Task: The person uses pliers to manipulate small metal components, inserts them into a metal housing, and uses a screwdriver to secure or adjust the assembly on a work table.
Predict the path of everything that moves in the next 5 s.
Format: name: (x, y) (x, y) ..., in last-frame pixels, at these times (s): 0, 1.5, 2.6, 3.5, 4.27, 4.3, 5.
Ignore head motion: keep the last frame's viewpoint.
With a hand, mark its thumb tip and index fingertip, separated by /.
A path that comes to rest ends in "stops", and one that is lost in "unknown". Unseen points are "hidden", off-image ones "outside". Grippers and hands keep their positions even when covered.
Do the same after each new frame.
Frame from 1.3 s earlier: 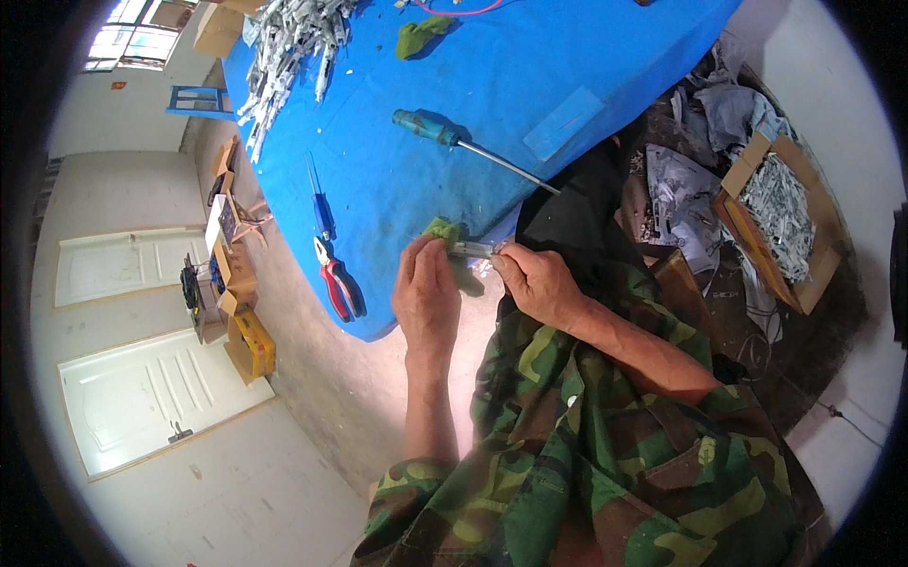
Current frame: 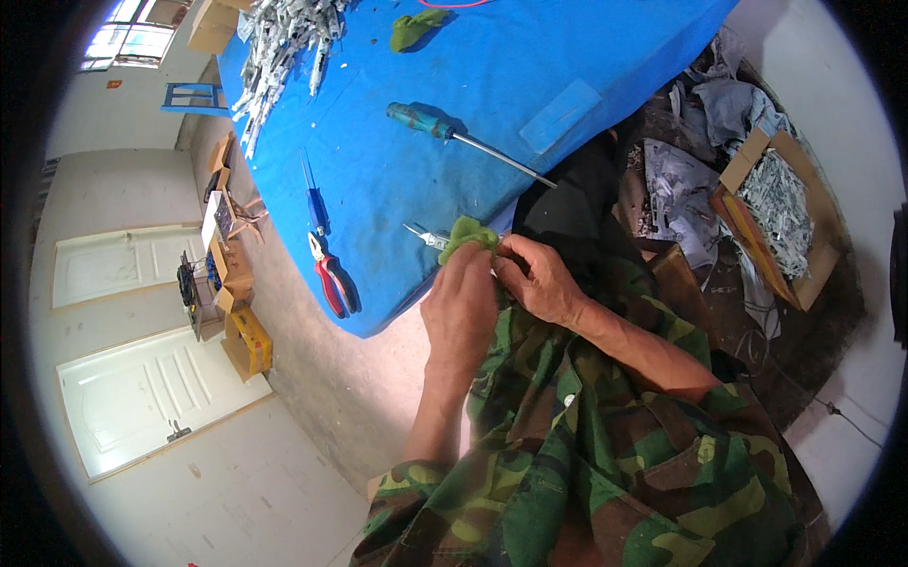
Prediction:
green cloth rag: (467, 235) (457, 237) (455, 235) (443, 245) (417, 259) (423, 258) (384, 253)
silver metal housing: (443, 242) (438, 245) (435, 245) (465, 257) (471, 243) stops
left hand: (483, 266)/(483, 255) (471, 264)/(472, 253) (473, 269)/(478, 248) (440, 264)/(439, 255) (400, 261)/(398, 249) (407, 260)/(404, 248) (356, 252)/(354, 243)
right hand: (496, 262)/(497, 265) (494, 265)/(496, 262) (493, 267)/(494, 262) (495, 268)/(495, 266) (506, 247)/(504, 264) (507, 245)/(504, 263) (513, 246)/(520, 261)

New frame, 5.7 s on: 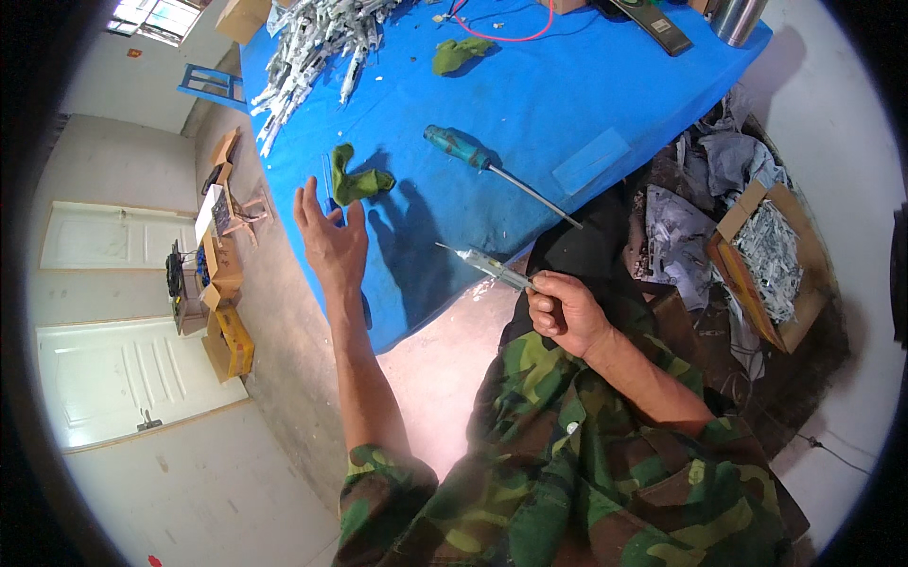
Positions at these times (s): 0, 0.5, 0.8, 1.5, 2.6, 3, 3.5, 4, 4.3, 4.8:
silver metal housing: (494, 266) (494, 275) (489, 274) (486, 271) (533, 261) (612, 229) (606, 220) (538, 226) (532, 228) (523, 227)
large teal-handled screwdriver: (497, 169) (497, 169) (497, 169) (497, 169) (497, 169) (497, 169) (494, 179) (448, 277) (458, 297) (452, 298)
left hand: (351, 202)/(315, 183) (453, 254)/(454, 246) (445, 257)/(449, 249) (427, 259)/(432, 247) (499, 298)/(499, 285) (444, 207)/(447, 176) (431, 179)/(445, 152) (427, 327)/(415, 313) (429, 346)/(418, 321) (422, 343)/(415, 322)
right hand: (538, 278)/(539, 294) (538, 280)/(541, 294) (537, 276)/(533, 294) (535, 284)/(520, 287) (530, 273)/(513, 258) (608, 242)/(596, 245) (595, 243)/(592, 240) (545, 240)/(533, 256) (543, 236)/(523, 256) (529, 245)/(522, 264)

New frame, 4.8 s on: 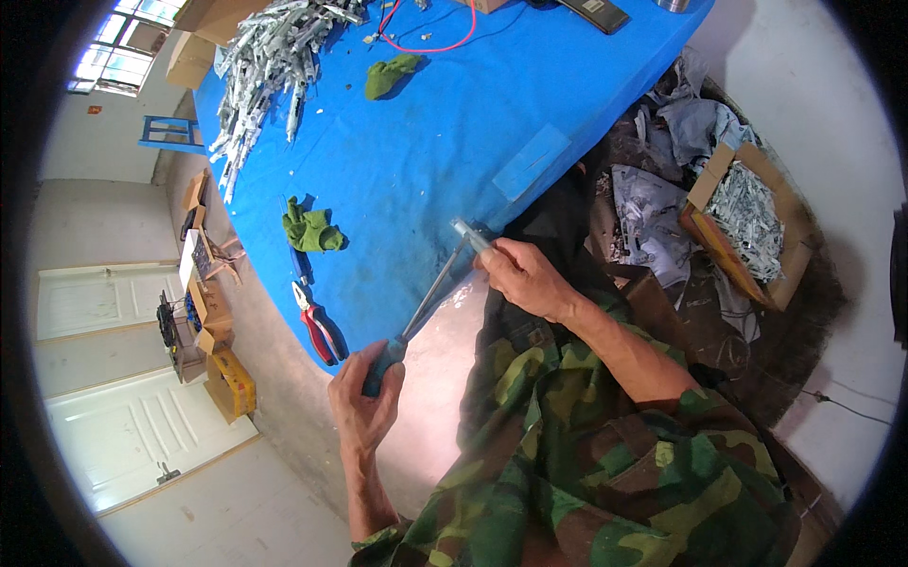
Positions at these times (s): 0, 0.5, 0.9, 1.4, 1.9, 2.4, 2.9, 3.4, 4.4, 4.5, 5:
left hand: (395, 367)/(384, 348) (389, 365)/(380, 341) (390, 360)/(383, 339) (396, 353)/(383, 333) (399, 341)/(388, 338) (398, 346)/(384, 335) (398, 355)/(385, 335) (394, 356)/(376, 338) (405, 366)/(407, 347) (403, 368)/(403, 347) (401, 376)/(397, 351)
right hand: (483, 255)/(481, 274) (483, 256)/(493, 270) (482, 253)/(492, 268) (482, 250)/(492, 268) stops

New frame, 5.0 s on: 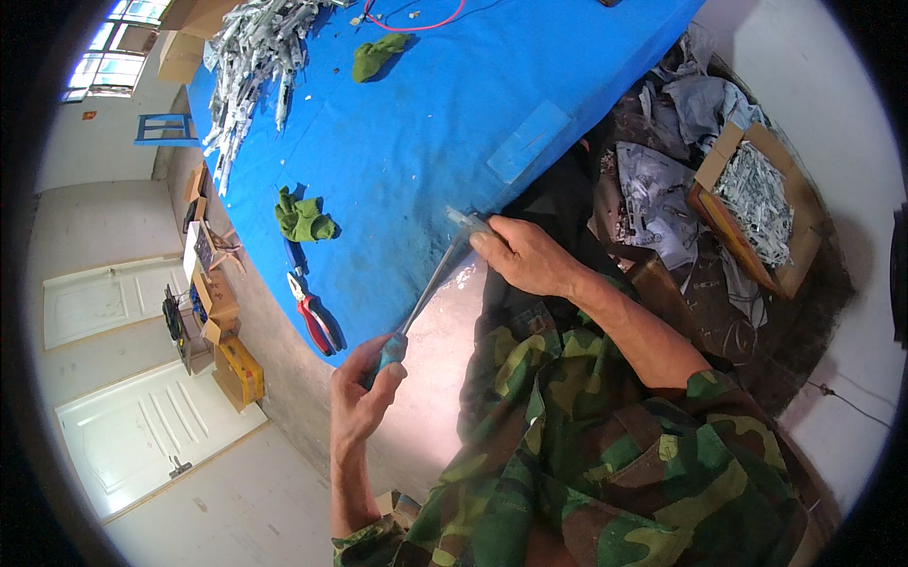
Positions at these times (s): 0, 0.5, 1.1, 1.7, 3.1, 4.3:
left hand: (397, 368)/(393, 341) (410, 368)/(402, 338) (396, 367)/(392, 332) (402, 367)/(397, 337) (400, 365)/(394, 335) (400, 348)/(386, 335)

